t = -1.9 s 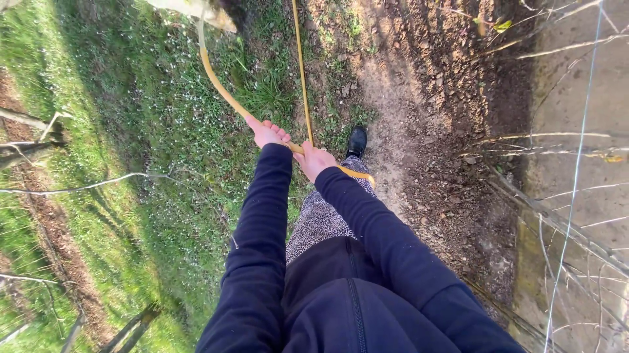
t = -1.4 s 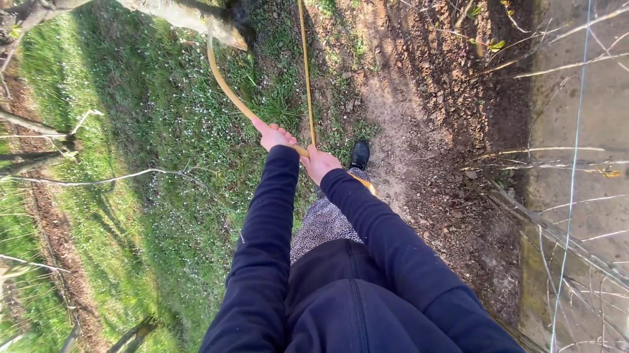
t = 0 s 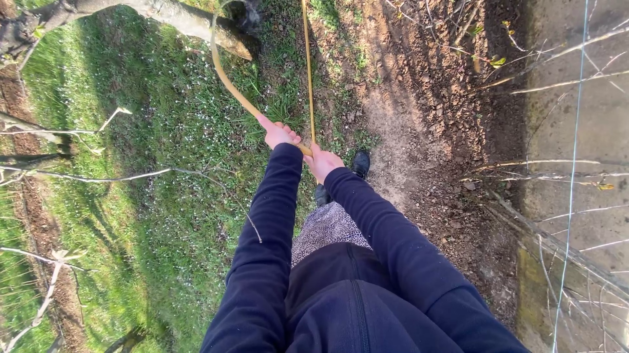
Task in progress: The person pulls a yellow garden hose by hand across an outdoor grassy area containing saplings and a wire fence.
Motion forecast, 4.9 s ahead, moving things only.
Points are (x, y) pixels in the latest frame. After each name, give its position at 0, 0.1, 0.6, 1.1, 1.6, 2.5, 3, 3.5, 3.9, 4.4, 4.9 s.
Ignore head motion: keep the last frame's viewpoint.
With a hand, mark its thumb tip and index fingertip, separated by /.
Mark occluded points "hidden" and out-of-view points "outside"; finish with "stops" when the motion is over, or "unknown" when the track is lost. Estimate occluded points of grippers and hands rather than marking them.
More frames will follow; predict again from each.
yellow garden hose: (252, 110) (252, 109) (252, 108) (312, 74) (411, 65) outside outside outside outside outside outside
left hand: (258, 114)/(280, 129) (259, 115)/(279, 129) (259, 115)/(281, 128) (315, 84)/(326, 109) (406, 73)/(387, 86) outside outside outside outside outside outside
right hand: (304, 156)/(312, 153) (304, 156)/(312, 154) (305, 155)/(313, 154) (327, 149)/(332, 161) (366, 141)/(358, 151) outside outside outside outside outside outside

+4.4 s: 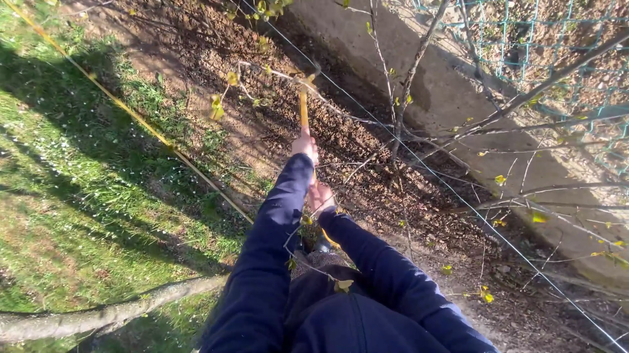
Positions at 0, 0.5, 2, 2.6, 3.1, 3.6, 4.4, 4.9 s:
yellow garden hose: (305, 118) (242, 107) (141, 37) (129, 36) (120, 65) (107, 39) outside outside
left hand: (310, 129)/(315, 143) (245, 112)/(267, 123) (147, 47)/(157, 58) (137, 46)/(147, 58) (126, 78)/(139, 92) (119, 63)/(128, 71) outside outside
right hand: (314, 183)/(308, 193) (271, 172)/(276, 179) (173, 96)/(192, 117) (155, 86)/(173, 108) (152, 109)/(173, 125) (129, 83)/(148, 101) (26, 4)/(57, 30) (46, 4)/(63, 23)

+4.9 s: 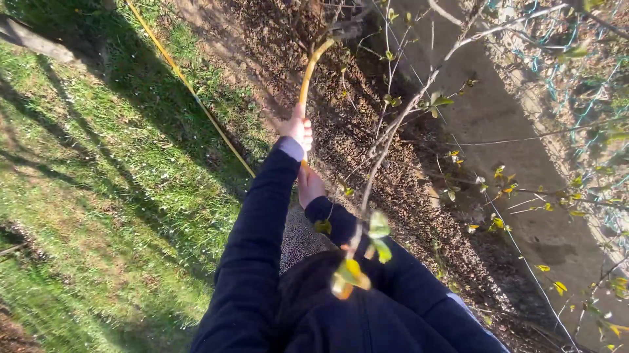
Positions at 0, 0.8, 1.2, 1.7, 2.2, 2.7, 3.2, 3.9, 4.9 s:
yellow garden hose: (303, 97) outside outside outside outside outside outside (20, 30) (1, 29)
left hand: (299, 97)/(302, 122) outside outside outside outside outside outside (44, 39)/(73, 38) (18, 33)/(49, 32)
right hand: (300, 165)/(296, 170) (210, 47)/(217, 56) (207, 23)/(216, 33) (202, 19)/(210, 35) outside outside (146, 1)/(164, 10) (97, 35)/(129, 47) (91, 39)/(123, 51)

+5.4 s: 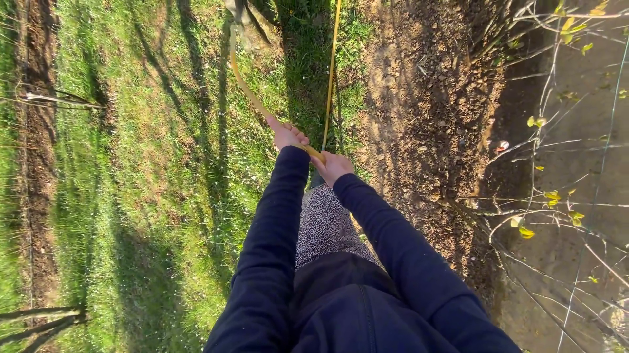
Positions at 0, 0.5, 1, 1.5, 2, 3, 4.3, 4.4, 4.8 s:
yellow garden hose: (260, 108) (274, 105) (313, 84) (393, 47) outside (459, 108) (416, 101) (408, 87) (402, 23)
left hand: (270, 118)/(288, 130) (281, 112)/(299, 126) (315, 92)/(329, 109) (390, 60)/(394, 82) outside/(440, 26) (453, 110)/(448, 132) (414, 105)/(407, 129) (408, 90)/(403, 116) (398, 32)/(400, 59)
right hand: (312, 156)/(323, 165) (320, 153)/(330, 166) (342, 141)/(349, 151) (385, 121)/(384, 137) (413, 71)/(405, 92) (427, 167)/(414, 180) (389, 163)/(386, 161) (383, 149)/(384, 156) (380, 98)/(378, 113)

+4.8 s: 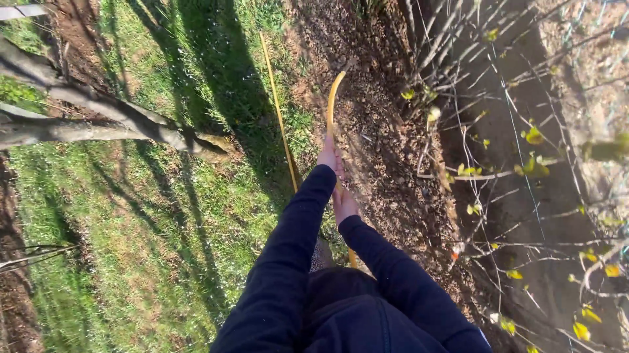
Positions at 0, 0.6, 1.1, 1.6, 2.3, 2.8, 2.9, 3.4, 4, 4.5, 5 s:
yellow garden hose: (330, 126) (330, 64) (331, 1) outside (356, 10) (356, 12) (350, 14) (300, 21) outside outside outside
left hand: (330, 136)/(340, 155) (328, 68)/(336, 91) (328, 7)/(339, 32) (329, 15)/outside (355, 18)/(356, 35) (355, 24)/(362, 44) (349, 27)/(355, 43) (301, 31)/(311, 48) outside outside outside
right hand: (335, 189)/(338, 197) (329, 129)/(336, 140) (334, 67)/(337, 85) outside/(335, 22) (345, 65)/(344, 85) (346, 67)/(343, 86) (343, 66)/(341, 86) (311, 68)/(319, 87) (289, 11)/(298, 30) outside outside

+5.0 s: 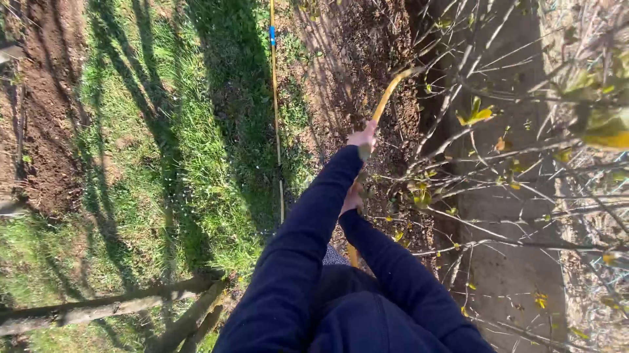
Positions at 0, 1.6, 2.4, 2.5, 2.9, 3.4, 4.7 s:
yellow garden hose: (377, 114) (379, 35) (385, 64) (387, 69) (382, 68) (306, 22) outside
left hand: (381, 117)/(374, 145) (373, 38)/(376, 67) (379, 68)/(380, 92) (378, 73)/(379, 93) (379, 68)/(373, 96) (303, 24)/(317, 55) outside/(33, 154)
right hand: (341, 178)/(335, 182) (355, 110)/(354, 108) (351, 132)/(353, 132) (351, 133)/(354, 132) (346, 129)/(348, 129) (311, 102)/(313, 105) (81, 137)/(107, 127)

